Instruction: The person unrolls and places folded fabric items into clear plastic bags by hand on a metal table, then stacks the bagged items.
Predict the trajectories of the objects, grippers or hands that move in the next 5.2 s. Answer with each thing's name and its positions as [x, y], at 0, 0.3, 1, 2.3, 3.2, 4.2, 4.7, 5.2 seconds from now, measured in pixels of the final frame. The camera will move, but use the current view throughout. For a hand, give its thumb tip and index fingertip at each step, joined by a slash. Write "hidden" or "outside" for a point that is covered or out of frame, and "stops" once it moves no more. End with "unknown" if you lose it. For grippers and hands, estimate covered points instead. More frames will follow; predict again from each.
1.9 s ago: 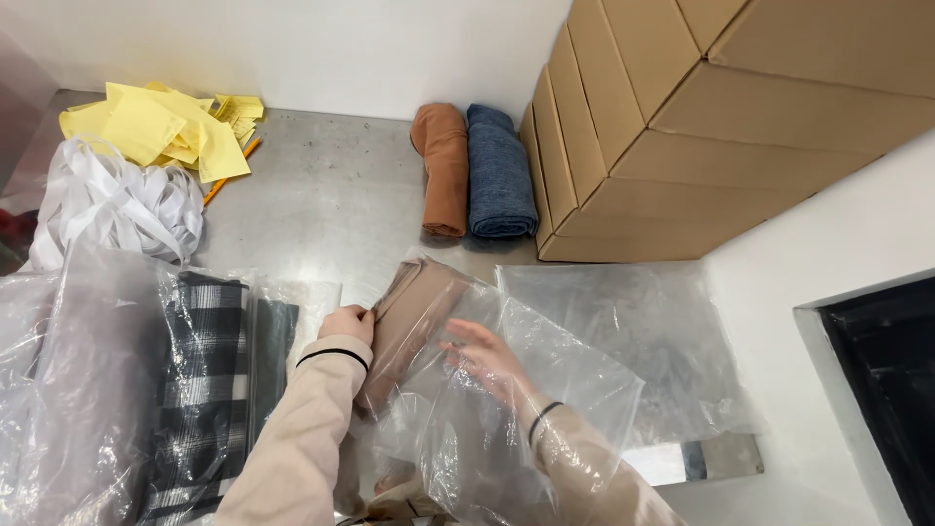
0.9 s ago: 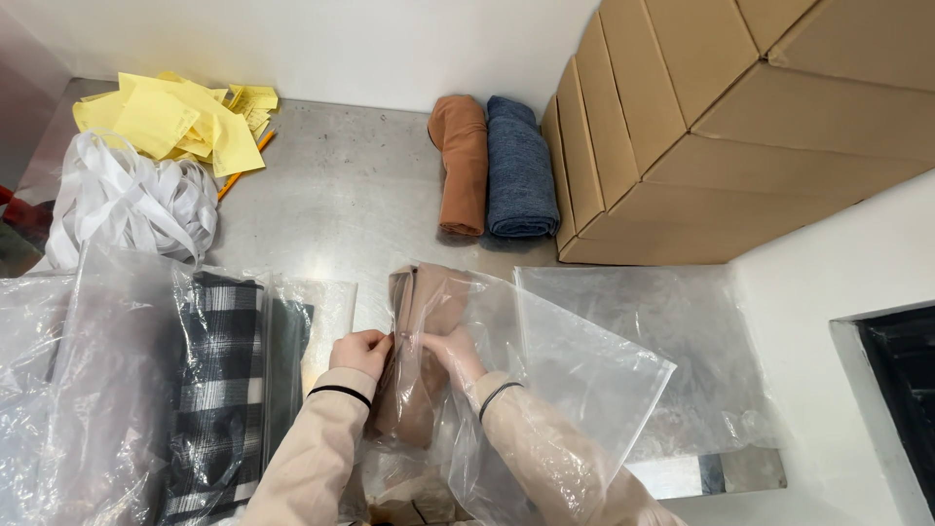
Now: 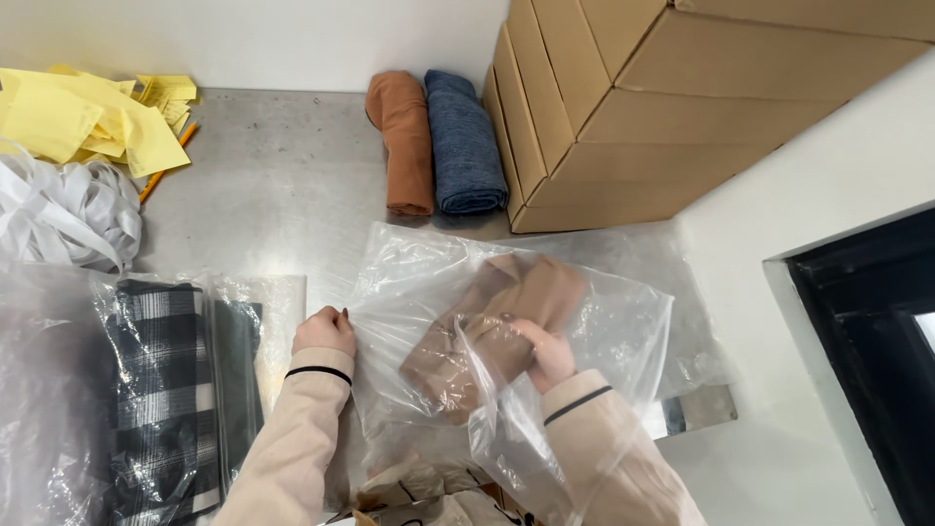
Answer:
tan rolled garment: [494, 333] [549, 335] [705, 339] [461, 80] [461, 132] stops
clear plastic zip bag: [504, 351] [454, 354] [437, 352] [451, 258] [451, 258] [450, 369] [475, 356] [482, 349]
left hand: [344, 316]/[345, 327] [300, 320]/[299, 329] [311, 309]/[275, 306] [488, 120]/[443, 89] [406, 222]/[374, 205] [294, 353]/[297, 396] [328, 393]/[312, 420] [340, 426]/[327, 444]
right hand: [507, 321]/[513, 315] [567, 306]/[572, 300] [745, 327]/[728, 296] [468, 169]/[498, 140] [512, 273]/[517, 254] [579, 349]/[576, 355] [607, 337]/[603, 352] [603, 359]/[603, 364]

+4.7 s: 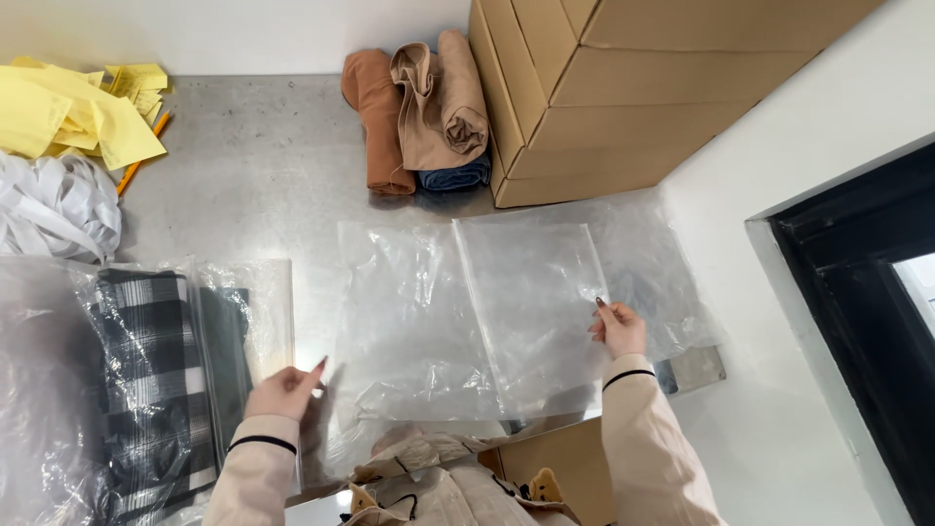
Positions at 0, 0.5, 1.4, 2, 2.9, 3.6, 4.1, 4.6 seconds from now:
clear plastic zip bag: [467, 321] [476, 317] [651, 290] [700, 222] [581, 344] [568, 303] [576, 287] [594, 291]
left hand: [326, 366]/[313, 393] [341, 400]/[329, 416] [392, 353]/[388, 372] [460, 279]/[480, 303] [491, 316]/[497, 328] [481, 308]/[486, 319] [514, 310]/[497, 325] [460, 325]/[450, 327]
right hand: [600, 301]/[597, 316] [597, 324]/[597, 329] [825, 274]/[823, 294] [602, 263]/[594, 269] [658, 385]/[685, 385] [715, 318]/[715, 320] [621, 331]/[650, 317] [595, 313]/[615, 292]

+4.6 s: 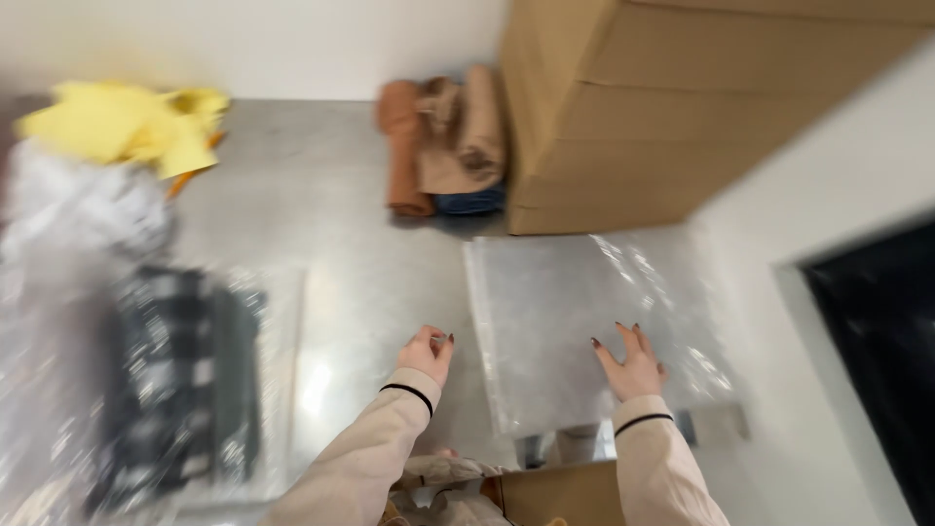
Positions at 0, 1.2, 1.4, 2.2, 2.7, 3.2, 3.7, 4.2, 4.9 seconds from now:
black and white plaid fabric roll: [164, 377] [164, 377] [164, 377] [106, 403] [174, 375] [272, 336] [391, 308] [470, 323] [464, 324]
clear plastic zip bag: [131, 373] [112, 382] [118, 377] [93, 396] [149, 372] [249, 333] [376, 307] [451, 325] [443, 327]
left hand: [451, 341]/[443, 342] [44, 456]/[15, 455] [45, 452]/[37, 467] [52, 447]/[45, 471] [67, 432]/[83, 447] [185, 419]/[240, 415] [212, 389]/[236, 400] [315, 402]/[321, 405] [329, 403]/[335, 403]
right hand: [593, 343]/[618, 324] [175, 417]/[222, 397] [178, 415]/[217, 405] [61, 440]/[117, 422] [174, 404]/[206, 382] [284, 375]/[303, 352] [388, 349]/[410, 328] [463, 356]/[506, 321] [446, 365]/[494, 348]

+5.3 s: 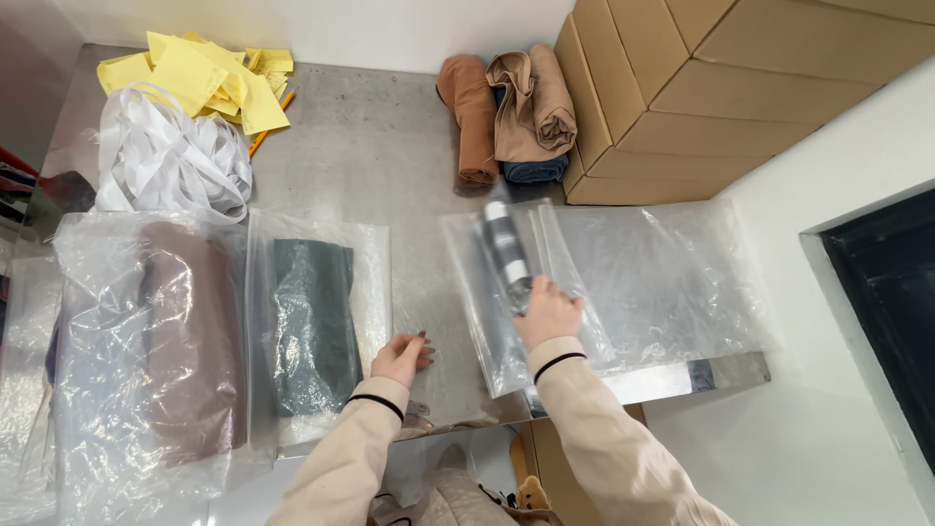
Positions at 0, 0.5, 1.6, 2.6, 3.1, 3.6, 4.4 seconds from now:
black and white plaid fabric roll: [508, 260] [443, 290] [447, 308] [383, 326] stops
clear plastic zip bag: [511, 297] [479, 292] [484, 296] [448, 317] [452, 322] [449, 317] [444, 319]
left hand: [425, 340]/[429, 343] [474, 312]/[434, 324] [463, 327]/[429, 322] [427, 328]/[413, 311] [559, 352]/[542, 355] [565, 353]/[542, 355] [541, 361]/[529, 367]
right hand: [519, 319]/[537, 296] [451, 373]/[456, 339] [566, 303]/[563, 307] [568, 328]/[563, 322] [578, 356]/[567, 345] [570, 364]/[558, 347] [547, 350]/[547, 362]

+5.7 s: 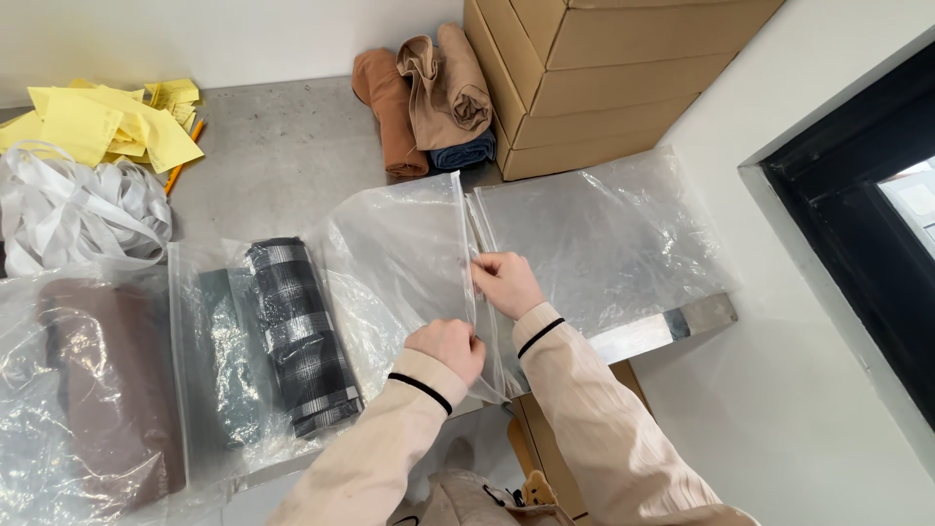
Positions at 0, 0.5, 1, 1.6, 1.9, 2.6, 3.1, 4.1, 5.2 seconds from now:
black and white plaid fabric roll: [302, 336] [302, 336] [302, 336] [302, 336] [302, 336] [297, 361] [281, 359] [403, 310] [509, 258]
clear plastic zip bag: [387, 300] [400, 298] [428, 323] [442, 332] [447, 343] [448, 351] [448, 357] [477, 325] [412, 337]
left hand: [473, 342]/[468, 358] [432, 294]/[429, 310] [496, 334]/[491, 353] [509, 388]/[495, 400] [514, 406]/[496, 429] [288, 339]/[274, 338] [283, 341]/[284, 346] [269, 318]/[273, 325] [437, 314]/[424, 289]
right hand: [470, 273]/[471, 286] [499, 273]/[495, 286] [521, 315]/[546, 320] [386, 344]/[376, 333] [355, 328]/[362, 316] [316, 332]/[334, 333] [255, 344]/[326, 312] [416, 310]/[429, 281] [523, 242]/[526, 209]

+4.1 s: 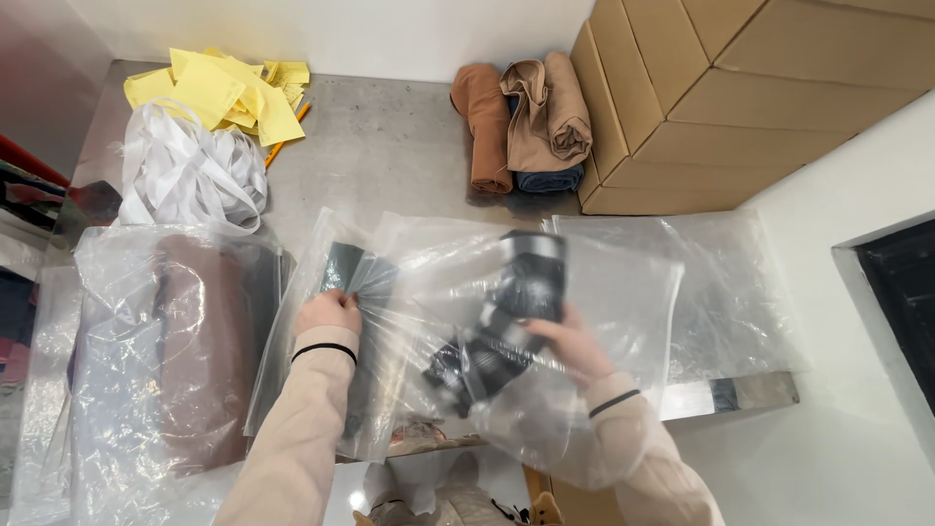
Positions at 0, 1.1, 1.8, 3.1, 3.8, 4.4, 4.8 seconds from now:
black and white plaid fabric roll: [507, 324] [612, 292] [519, 158] [527, 94] [519, 104] stops
clear plastic zip bag: [519, 343] [452, 341] [452, 341] [452, 341] [428, 348] [487, 332] [838, 243]
left hand: [348, 300]/[349, 307] [542, 336]/[523, 307] [546, 188]/[524, 169] [542, 127]/[515, 100] [371, 343]/[341, 306] [405, 333]/[374, 301] [519, 329]/[500, 306]
right hand: [508, 325]/[520, 298] [636, 281]/[638, 248] [575, 195]/[564, 192] [587, 263]/[585, 256] [538, 356]/[551, 371] [623, 341]/[613, 336] outside

